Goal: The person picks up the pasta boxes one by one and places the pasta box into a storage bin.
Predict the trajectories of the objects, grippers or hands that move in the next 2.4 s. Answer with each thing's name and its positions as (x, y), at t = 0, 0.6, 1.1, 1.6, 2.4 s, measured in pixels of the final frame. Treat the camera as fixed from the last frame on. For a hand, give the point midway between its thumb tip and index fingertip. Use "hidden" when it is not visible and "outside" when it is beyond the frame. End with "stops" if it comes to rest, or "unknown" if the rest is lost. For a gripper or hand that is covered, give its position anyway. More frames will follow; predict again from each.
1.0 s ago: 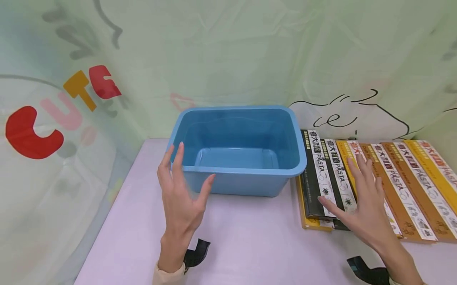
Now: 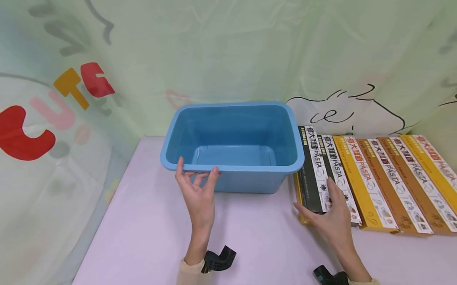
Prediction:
black pasta box: (313, 169) (313, 168) (318, 169) (339, 154) (257, 134)
right hand: (324, 191) (326, 192) (333, 193) (363, 191) (298, 147)

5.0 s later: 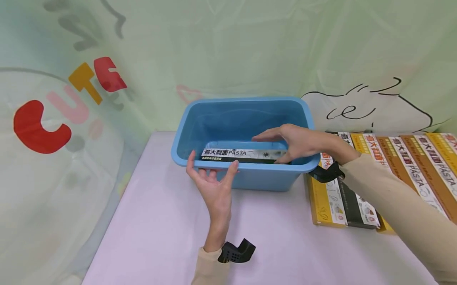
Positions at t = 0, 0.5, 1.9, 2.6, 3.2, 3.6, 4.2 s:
yellow pasta box: (325, 185) (325, 185) (325, 185) (324, 179) (320, 178) stops
right hand: (274, 153) (302, 149) (343, 211) (335, 214) (330, 203) (326, 197) (333, 199)

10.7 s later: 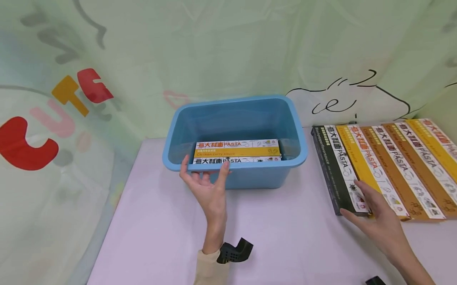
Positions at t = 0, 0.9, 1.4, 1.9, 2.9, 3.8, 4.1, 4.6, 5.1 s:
black pasta box: (339, 169) (334, 166) (335, 166) (343, 150) (249, 133) (236, 148) (235, 149) (236, 149) (238, 157)
right hand: (358, 193) (349, 190) (356, 189) (368, 189) (294, 138) (268, 146) (266, 147) (269, 148) (271, 139)

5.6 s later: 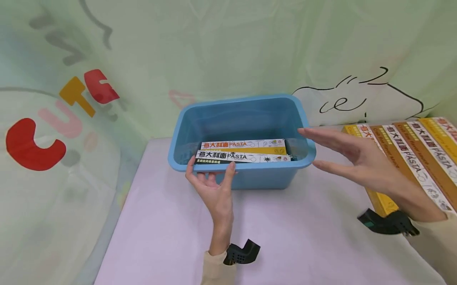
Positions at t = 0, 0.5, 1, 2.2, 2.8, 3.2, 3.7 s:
yellow pasta box: (360, 134) (360, 134) (360, 134) (376, 171) (370, 167) (368, 165) (373, 151)
right hand: (319, 148) (381, 192) (421, 206) (397, 201) (387, 191) (392, 191) (400, 184)

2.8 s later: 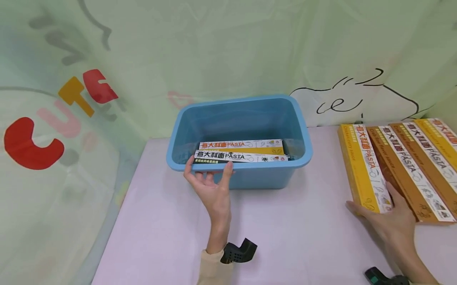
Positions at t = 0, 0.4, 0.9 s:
yellow pasta box: (365, 167) (363, 165) (367, 151)
right hand: (382, 191) (387, 190) (395, 184)

